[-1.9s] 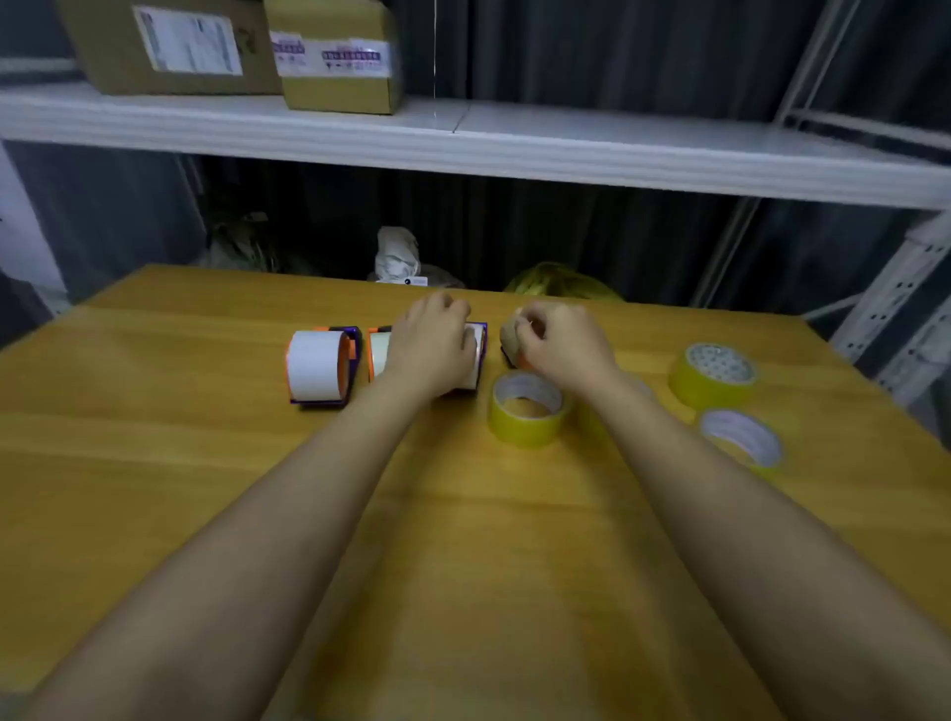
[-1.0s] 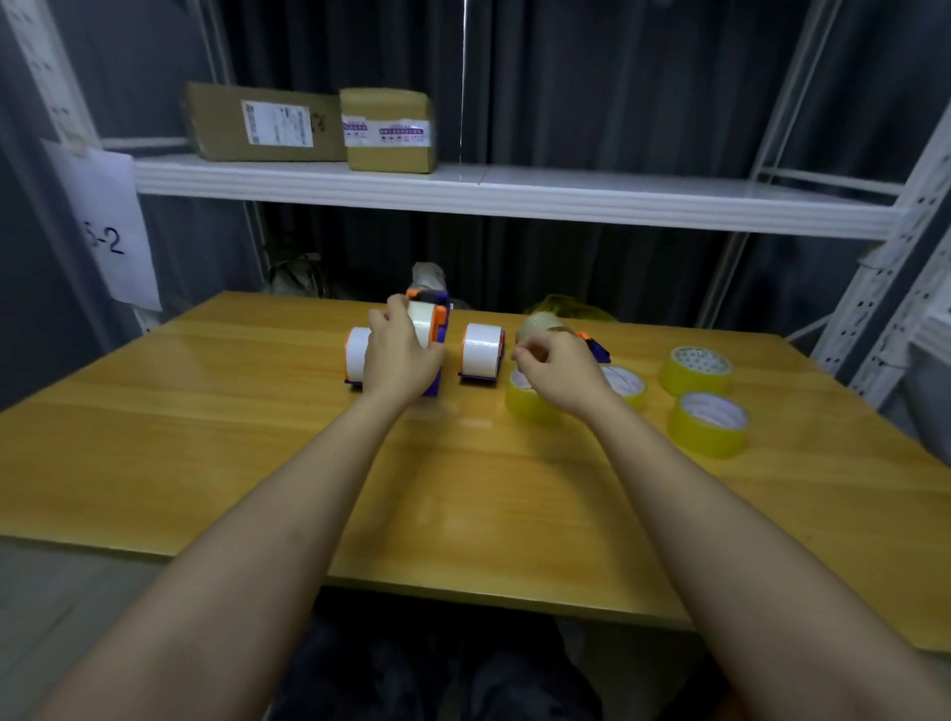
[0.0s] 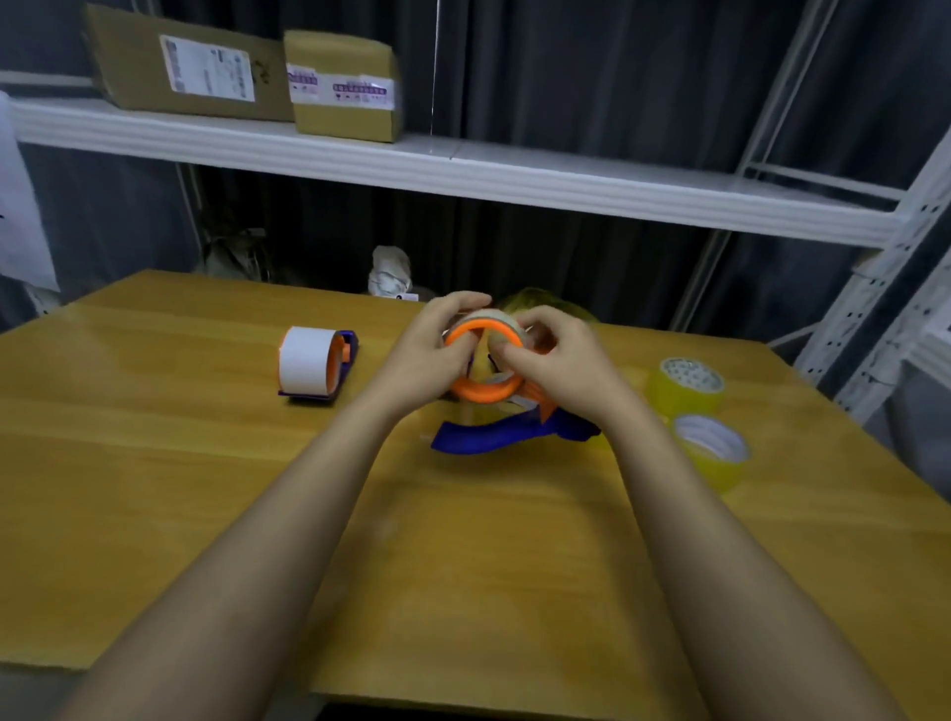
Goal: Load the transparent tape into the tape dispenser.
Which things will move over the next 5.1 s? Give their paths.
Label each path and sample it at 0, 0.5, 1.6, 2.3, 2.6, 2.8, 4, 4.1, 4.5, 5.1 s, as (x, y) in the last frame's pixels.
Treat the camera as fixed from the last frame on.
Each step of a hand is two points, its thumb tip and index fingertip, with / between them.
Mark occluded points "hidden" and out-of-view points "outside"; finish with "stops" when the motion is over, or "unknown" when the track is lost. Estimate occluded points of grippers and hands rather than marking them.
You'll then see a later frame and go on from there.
blue and orange tape dispenser: (508, 404) (495, 396) (475, 441) (472, 441) (471, 441) (470, 439) (457, 451) (458, 452) (458, 438) (487, 437)
nearly empty clear tape roll: (484, 351) (482, 339) (447, 388) (453, 387) (453, 387) (449, 388) (453, 379) (451, 381) (427, 376) (390, 381)
left hand: (476, 328)/(492, 296) (457, 319)/(459, 296) (438, 365)/(450, 351) (446, 367)/(454, 345) (441, 369)/(454, 344) (438, 368)/(451, 346) (465, 349)/(464, 324) (463, 352)/(473, 342) (419, 329)/(428, 333) (427, 378)/(374, 318)
right hand: (492, 345)/(503, 328) (472, 350)/(481, 318) (462, 407)/(473, 374) (471, 407)/(482, 366) (476, 400)/(484, 359) (477, 387)/(486, 351) (469, 363)/(470, 341) (481, 362)/(471, 349) (493, 353)/(485, 352) (513, 358)/(499, 346)

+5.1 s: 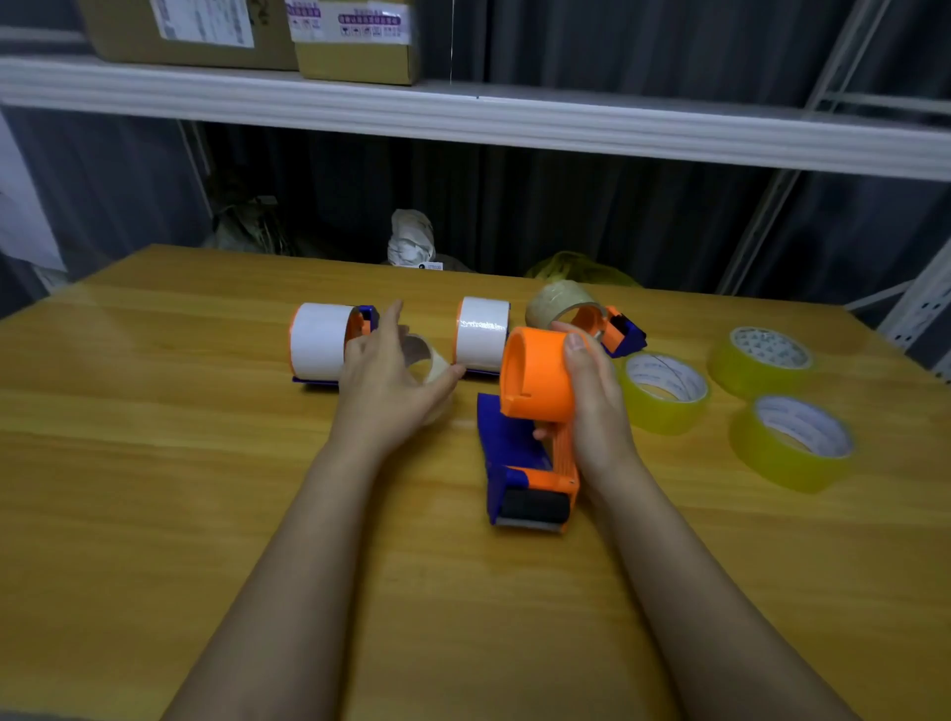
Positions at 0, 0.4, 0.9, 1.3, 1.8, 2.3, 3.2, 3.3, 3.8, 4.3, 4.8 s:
blue and orange tape dispenser: (535, 431) (540, 431) (524, 460) (501, 445) (496, 423) (535, 398) (521, 435) (519, 438) (518, 451) (510, 452) (518, 451)
yellowish transparent tape roll: (593, 382) (593, 382) (593, 382) (593, 382) (573, 365) (629, 316) (568, 365) (570, 368) (556, 376) (557, 380) (542, 385)
left hand: (460, 360)/(396, 290) (469, 339)/(453, 297) (511, 361)/(523, 368) (492, 335)/(496, 365) (463, 302)/(474, 349) (509, 332)/(519, 323) (515, 337)/(530, 344) (541, 350)/(540, 338) (539, 351)/(545, 346) (523, 348)/(542, 364) (509, 359)/(527, 364)
right hand: (567, 335)/(548, 320) (573, 332)/(550, 314) (522, 377)/(519, 372) (583, 366)/(566, 355) (582, 359)/(584, 336) (631, 320)/(646, 307) (562, 346)/(584, 328) (569, 343)/(586, 314) (576, 343)/(553, 322) (539, 350)/(528, 333) (506, 393)/(528, 332)

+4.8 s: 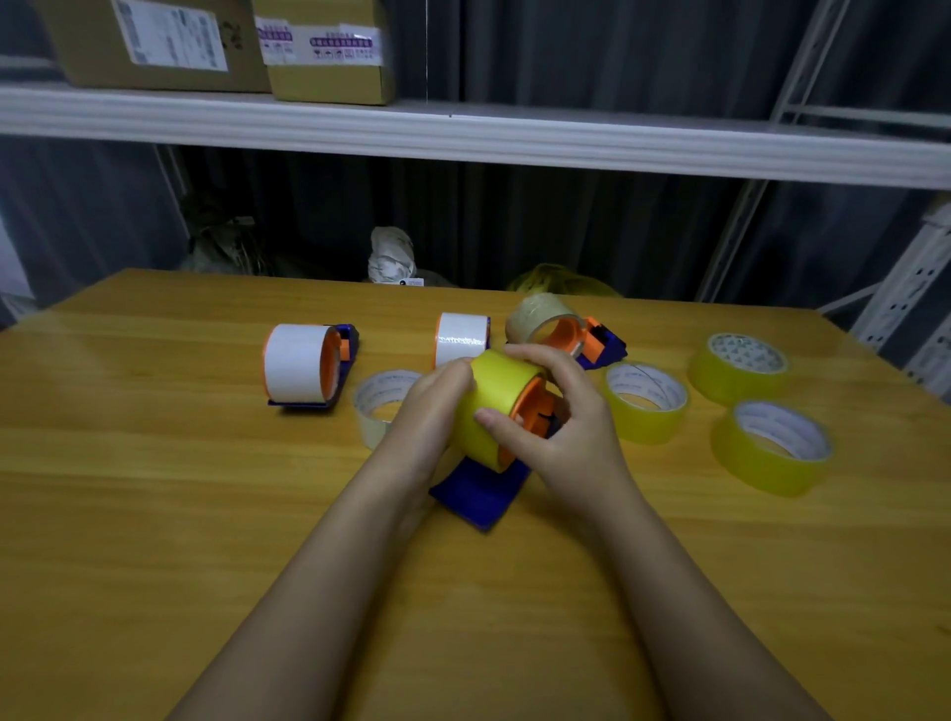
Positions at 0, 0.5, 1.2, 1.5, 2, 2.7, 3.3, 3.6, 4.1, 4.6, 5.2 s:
blue and orange tape dispenser: (498, 468) (495, 465) (490, 463) (487, 460) (485, 464) (488, 465) (484, 462) (485, 465) (477, 464) (500, 393) (506, 395)
yellowish transparent tape roll: (499, 407) (496, 398) (490, 397) (491, 396) (492, 401) (497, 400) (491, 397) (495, 401) (500, 408) (506, 438) (498, 442)
left hand: (485, 375)/(504, 379) (482, 377)/(534, 377) (479, 376)/(527, 360) (482, 376)/(531, 368) (491, 375)/(536, 366) (499, 378)/(543, 364) (488, 375)/(529, 371) (494, 381)/(540, 373) (514, 377)/(541, 372) (532, 386)/(521, 420) (499, 369)/(459, 439)
right hand: (483, 409)/(504, 347) (481, 419)/(500, 334) (478, 409)/(505, 344) (478, 424)/(504, 340) (480, 422)/(498, 342) (498, 392)/(513, 339) (490, 417)/(503, 340) (506, 377)/(512, 346) (537, 389)/(530, 365) (536, 400)/(532, 383) (536, 398)/(535, 397)

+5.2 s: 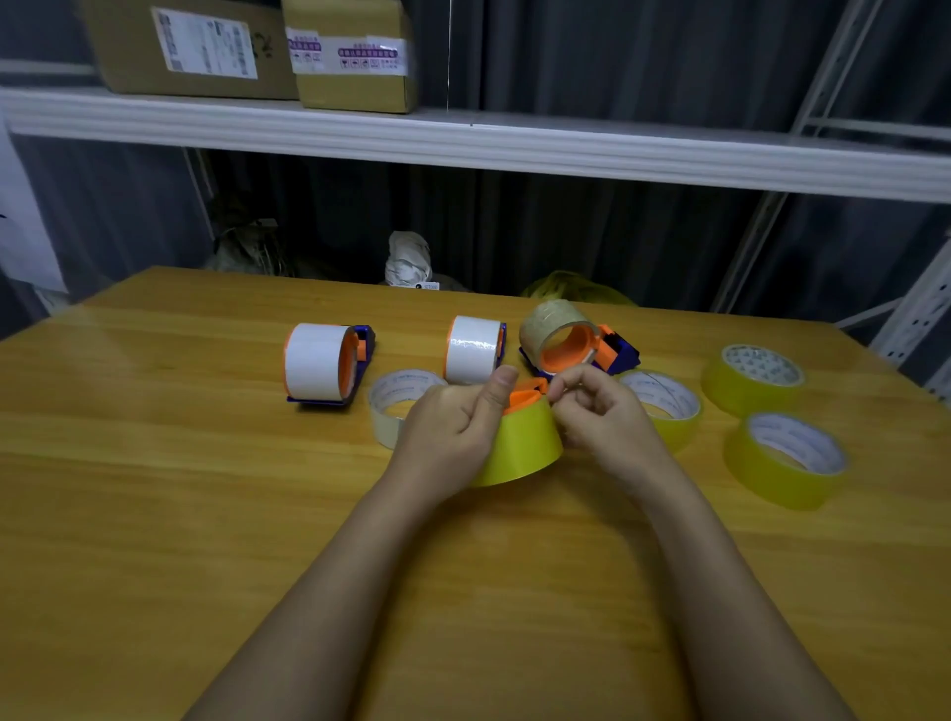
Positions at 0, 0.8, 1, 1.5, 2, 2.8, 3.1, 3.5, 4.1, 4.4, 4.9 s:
blue and orange tape dispenser: (520, 398) (521, 405) (524, 406) (521, 405) (522, 404) (520, 382) (507, 386) (509, 390) (507, 384) (504, 378) (505, 374)
yellowish transparent tape roll: (514, 442) (516, 446) (518, 447) (516, 447) (517, 448) (528, 434) (530, 444) (531, 449) (530, 440) (525, 433) (520, 423)
left hand: (514, 372)/(473, 441) (514, 374)/(475, 441) (515, 376)/(472, 442) (514, 376)/(471, 444) (515, 377)/(471, 442) (522, 380)/(517, 424) (541, 396)/(533, 414) (550, 402)/(529, 427) (528, 386)/(512, 437) (522, 385)/(505, 428) (508, 376)/(495, 428)
right hand: (549, 403)/(548, 402) (538, 405)/(527, 396) (547, 406)/(532, 399) (535, 410)/(528, 399) (539, 406)/(530, 398) (538, 387)/(541, 384) (546, 394)/(547, 398) (555, 407)/(556, 420) (563, 403)/(558, 409) (556, 387)/(551, 391) (563, 374)/(540, 381)

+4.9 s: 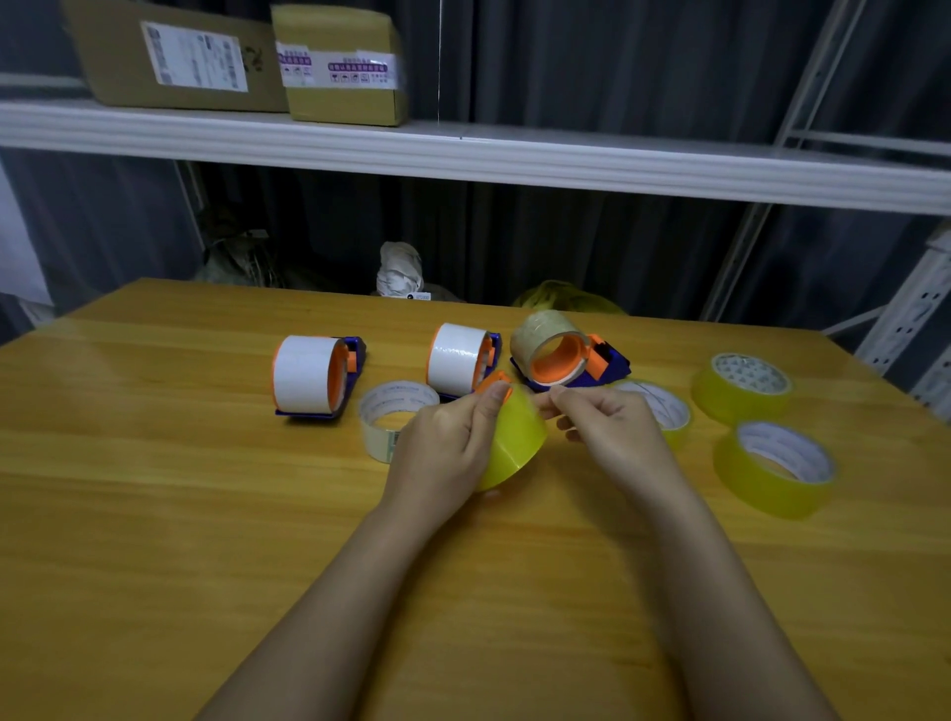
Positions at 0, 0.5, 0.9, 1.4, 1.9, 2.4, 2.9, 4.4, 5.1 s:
blue and orange tape dispenser: (495, 387) (497, 386) (493, 387) (503, 401) (509, 480) (517, 469) (531, 467) stops
yellowish transparent tape roll: (510, 436) (508, 435) (512, 438) (509, 441) (494, 450) (484, 442) (501, 449) stops
left hand: (498, 388)/(485, 440) (500, 387)/(488, 434) (502, 387)/(486, 442) (497, 370)/(468, 449) (460, 355)/(488, 402) (473, 357)/(479, 379) (525, 377)/(503, 400) (490, 379)/(507, 379) (535, 395)/(511, 386)
right hand: (553, 385)/(530, 393) (520, 397)/(523, 391) (539, 387)/(538, 402) (554, 389)/(545, 402) (547, 395)/(540, 409) (536, 395)/(532, 408) (544, 393)/(538, 428) (559, 371)/(531, 403) (558, 397)/(559, 408)

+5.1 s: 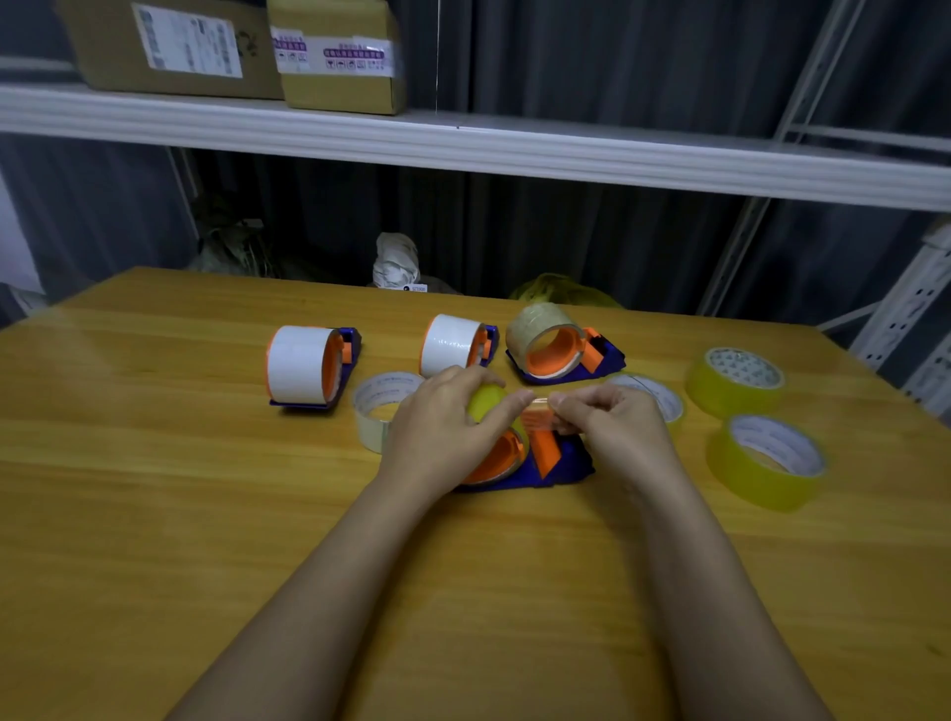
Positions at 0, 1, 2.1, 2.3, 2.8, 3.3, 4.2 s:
blue and orange tape dispenser: (520, 453) (499, 431) (523, 386) (522, 390) (525, 383) (533, 392) (534, 405)
yellowish transparent tape roll: (492, 434) (462, 419) (485, 428) (478, 426) (484, 419) (484, 427) (485, 430)
left hand: (529, 386)/(505, 377) (457, 371)/(486, 364) (501, 372)/(494, 364) (492, 369)/(498, 365) (501, 372)/(505, 341) (501, 380)/(507, 351) (505, 387)/(511, 376)
right hand: (551, 388)/(553, 400) (557, 386)/(563, 385) (582, 353)/(577, 362) (573, 359)/(572, 365) (578, 363)/(581, 369) (578, 359)/(582, 376) (570, 358)/(589, 379)

